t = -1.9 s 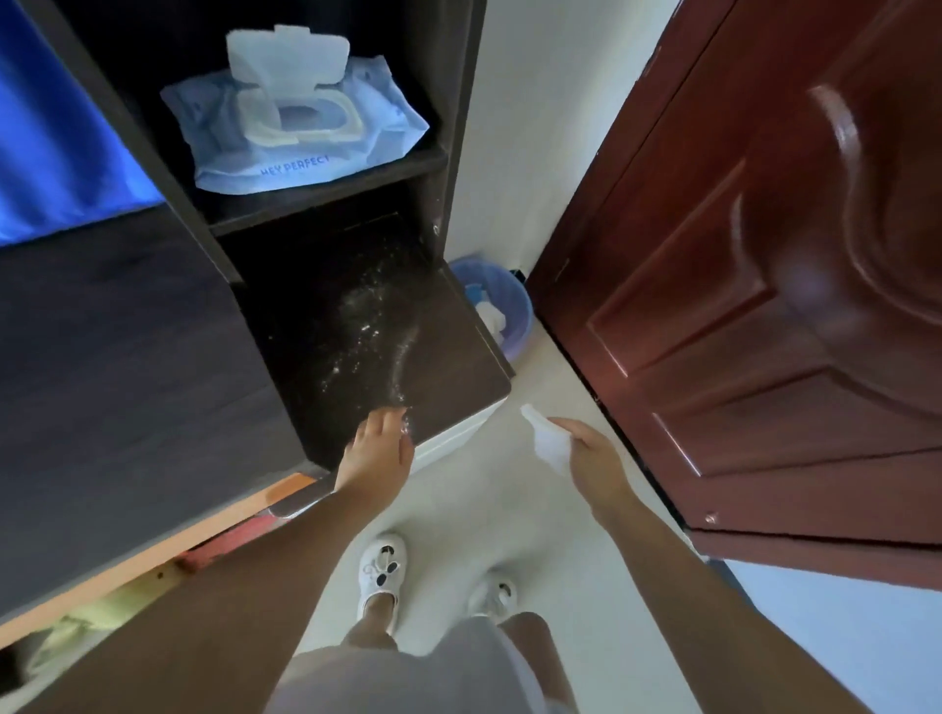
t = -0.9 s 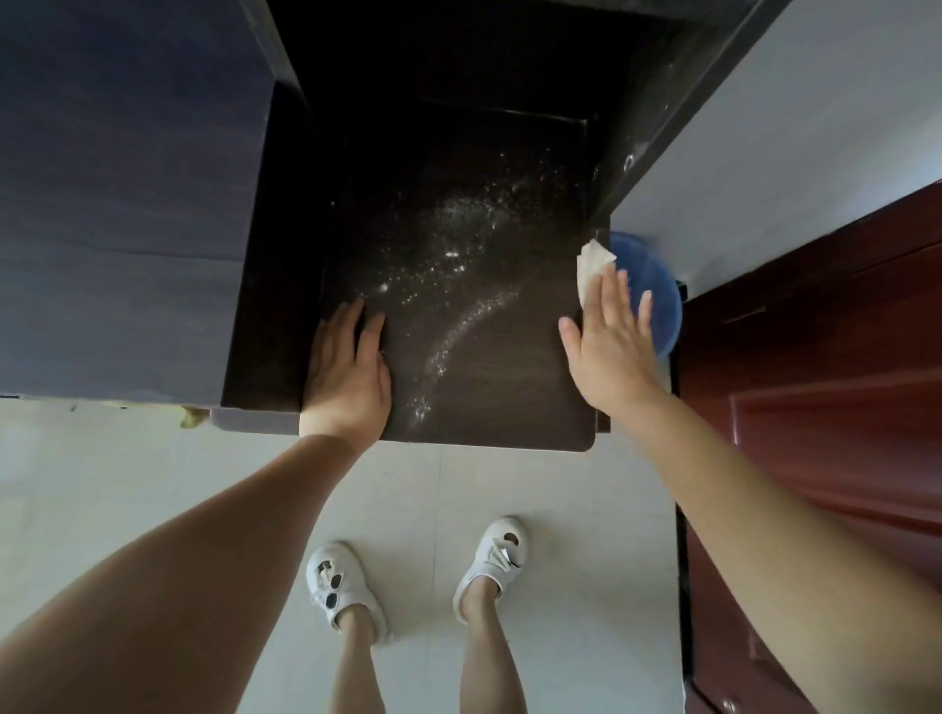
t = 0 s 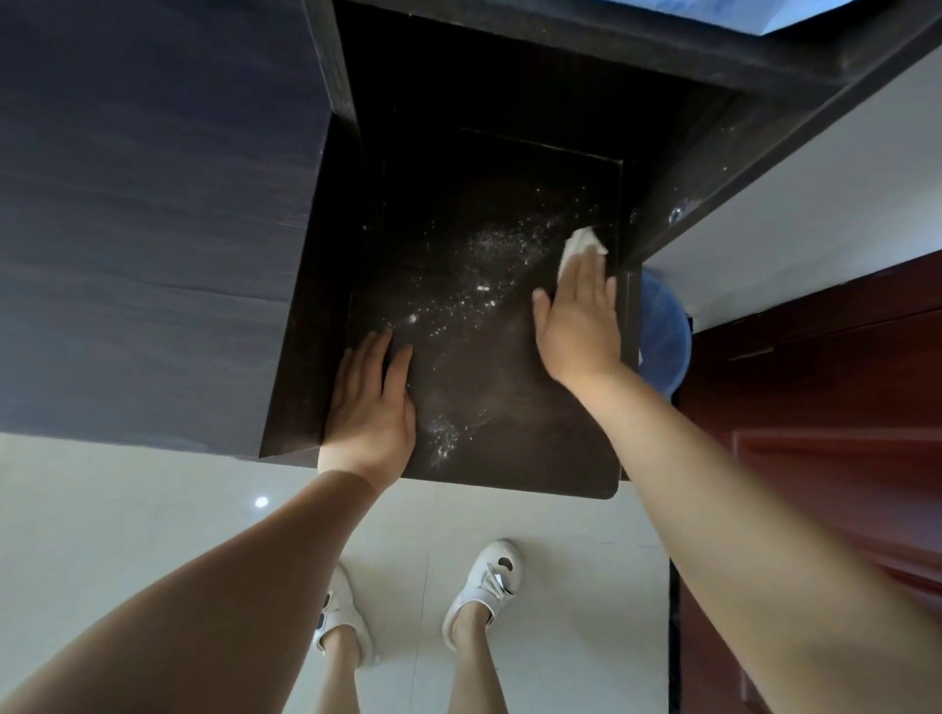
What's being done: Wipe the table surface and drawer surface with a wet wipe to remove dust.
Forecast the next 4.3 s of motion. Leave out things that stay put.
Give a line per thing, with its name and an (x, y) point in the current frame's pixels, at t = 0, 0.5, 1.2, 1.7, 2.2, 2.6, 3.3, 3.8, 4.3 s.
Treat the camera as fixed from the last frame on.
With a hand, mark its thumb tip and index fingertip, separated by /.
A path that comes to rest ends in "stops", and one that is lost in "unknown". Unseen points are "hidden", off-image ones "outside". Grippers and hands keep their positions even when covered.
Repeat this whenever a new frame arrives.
white wet wipe: (581, 253) (594, 219) (587, 169) (544, 161) (459, 138) (471, 170) (586, 163) (548, 211) (533, 232)
left hand: (401, 385)/(397, 346) (401, 387)/(399, 345) (402, 384)/(399, 344) (402, 384)/(399, 344) (404, 390)/(401, 345) (402, 389)/(401, 346) (402, 386)/(400, 346) (402, 386)/(398, 346) (385, 433)/(395, 389)
right hand: (541, 289)/(581, 251) (542, 244)/(592, 221) (573, 210)/(584, 185) (541, 173)/(545, 160) (467, 169)/(468, 154) (456, 202)/(466, 202) (565, 196)/(581, 176) (566, 221)/(556, 203) (542, 244)/(526, 216)

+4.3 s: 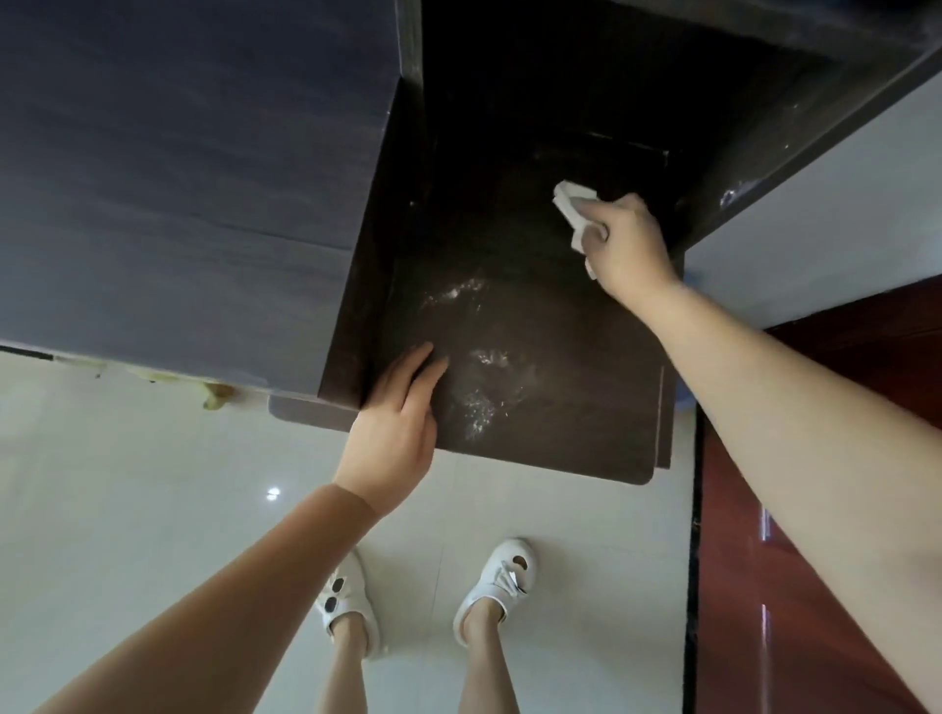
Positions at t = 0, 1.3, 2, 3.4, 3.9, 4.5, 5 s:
white wet wipe: (577, 215) (422, 406) (511, 397) (576, 344) (646, 319) (487, 217) (409, 364)
left hand: (423, 401)/(433, 361) (333, 483)/(329, 420) (376, 501)/(399, 458) (442, 395)/(443, 359) (440, 396)/(443, 359) (384, 484)/(400, 432) (289, 476)/(273, 425)
right hand: (585, 227)/(570, 199) (452, 437)/(419, 407) (520, 432)/(511, 399) (586, 379)/(589, 325) (598, 372)/(622, 318) (446, 267)/(473, 218) (418, 417)/(381, 372)

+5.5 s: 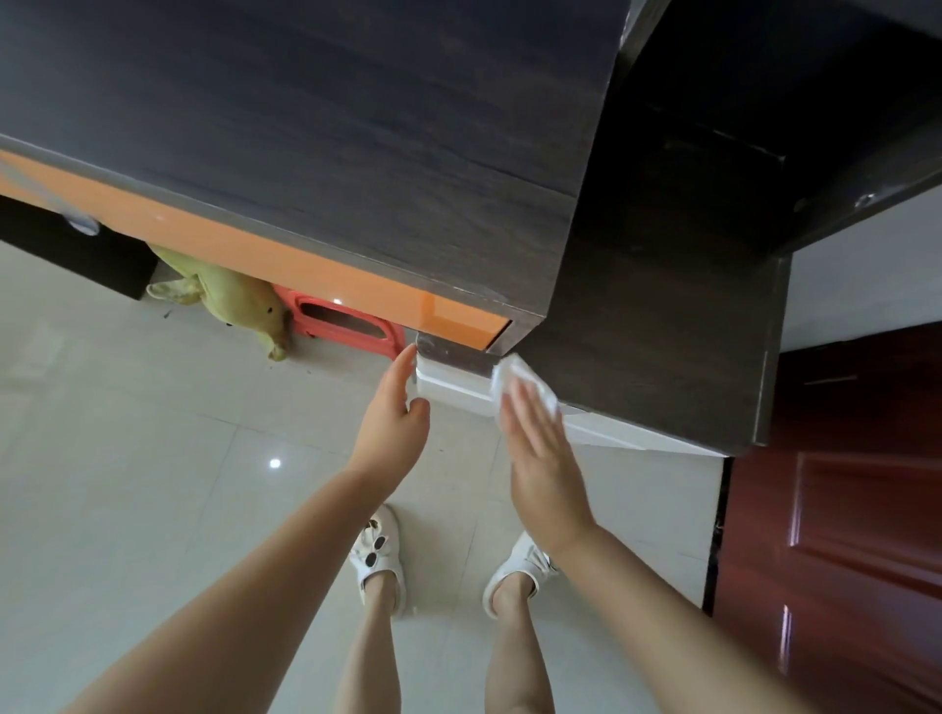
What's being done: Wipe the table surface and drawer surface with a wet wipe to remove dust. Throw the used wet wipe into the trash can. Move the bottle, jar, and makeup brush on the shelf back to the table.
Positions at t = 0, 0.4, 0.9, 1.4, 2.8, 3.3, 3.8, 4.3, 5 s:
white wet wipe: (521, 386) (423, 357) (740, 400) (774, 270) outside (781, 340) (747, 350) hidden hidden
left hand: (413, 399)/(414, 338) (382, 403)/(408, 345) (562, 415)/(576, 388) (595, 372)/(587, 336) outside (727, 413)/(717, 391) (699, 429)/(697, 391) outside unknown
right hand: (535, 444)/(504, 390) (448, 394)/(417, 352) (687, 434)/(717, 403) (731, 310)/(758, 265) outside (790, 348)/(775, 349) (766, 367)/(758, 353) outside unknown

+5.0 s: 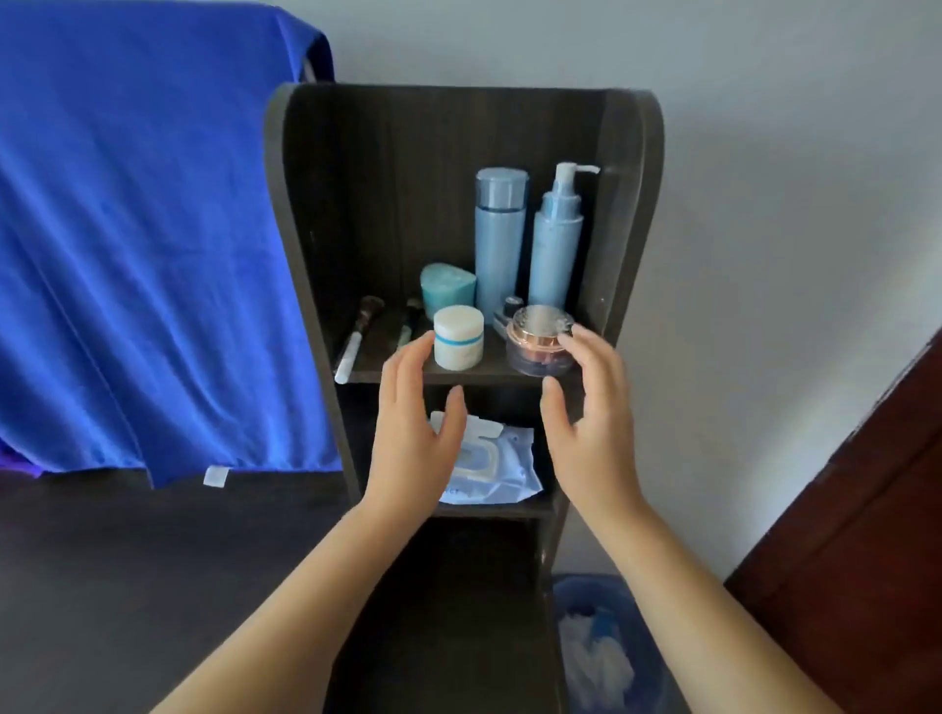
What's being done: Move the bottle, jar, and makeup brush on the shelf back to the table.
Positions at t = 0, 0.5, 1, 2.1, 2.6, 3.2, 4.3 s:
small white jar with teal band: (458, 337) (475, 333) (274, 488) (262, 518) stops
clear jar with rose-gold lid: (540, 340) (535, 335) (377, 493) (315, 513) stops
teal teardrop-shaped jar: (446, 289) (446, 289) (446, 289) (446, 289) (456, 286) (433, 287) (195, 541)
small square glass bottle: (508, 315) (508, 315) (508, 315) (508, 315) (508, 317) (515, 325) (269, 552)
left hand: (455, 388)/(435, 332) (493, 343)/(455, 307) (296, 506)/(245, 451) (244, 474)/(237, 436) (458, 280)/(436, 231) (451, 302)/(422, 235) (193, 567)/(196, 499)
right hand: (551, 376)/(562, 335) (499, 344)/(572, 301) (321, 530)/(393, 446) (262, 493)/(292, 458) (500, 317)/(526, 293) (491, 332)/(511, 305) (249, 561)/(271, 542)

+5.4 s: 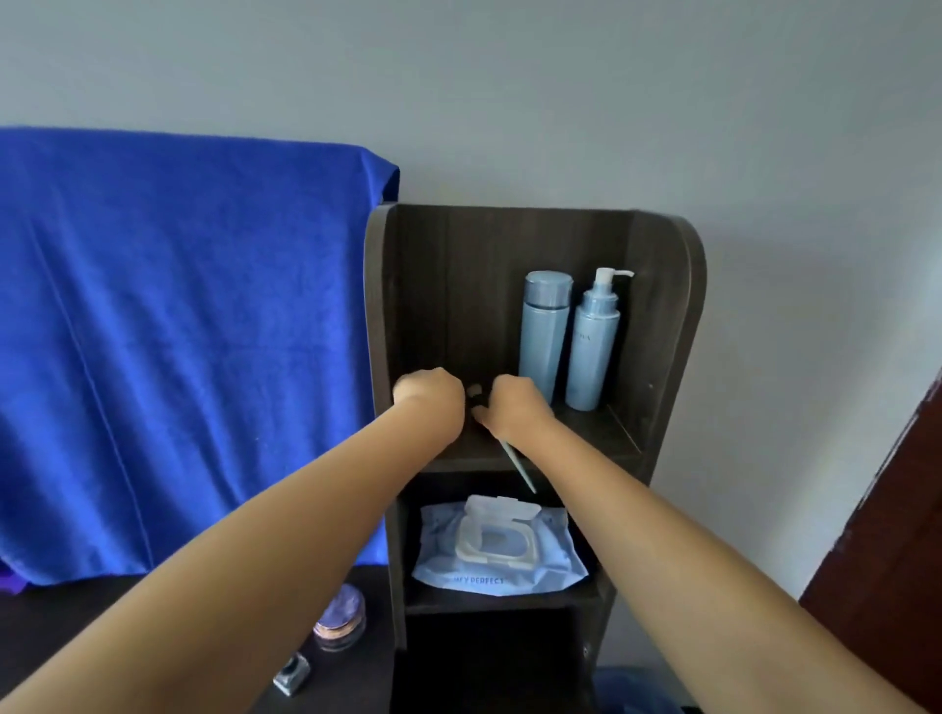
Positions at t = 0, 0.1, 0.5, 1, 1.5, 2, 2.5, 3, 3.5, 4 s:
white-handled makeup brush: hidden hidden (382, 491) outside (93, 670) (98, 658) stops
thin green makeup brush: (503, 440) (511, 442) (498, 499) (70, 684) (159, 685) (158, 614) stops
tall blue capped bottle: (543, 336) (543, 336) (543, 336) (543, 336) (543, 336) (543, 336) (542, 333) (526, 345) (236, 471) outside
blue pump bottle: (593, 346) (593, 346) (593, 346) (593, 346) (593, 346) (593, 346) (592, 344) (584, 353) (347, 483) (32, 593)
left hand: (429, 411)/(430, 409) (428, 416)/(429, 413) (390, 489)/(404, 456) (13, 664)/(33, 632) (108, 660)/(113, 641) (231, 478)/(242, 462) (549, 358)/(518, 327) (542, 365)/(516, 333) (233, 529)/(220, 452) outside
right hand: (478, 405)/(494, 412) (486, 407)/(506, 419) (473, 448)/(478, 452) (66, 634)/(77, 638) (162, 636)/(197, 610) (289, 429)/(281, 438) (578, 365)/(611, 339) (562, 370)/(592, 349) (313, 521)/(360, 459) (5, 629)/(32, 596)

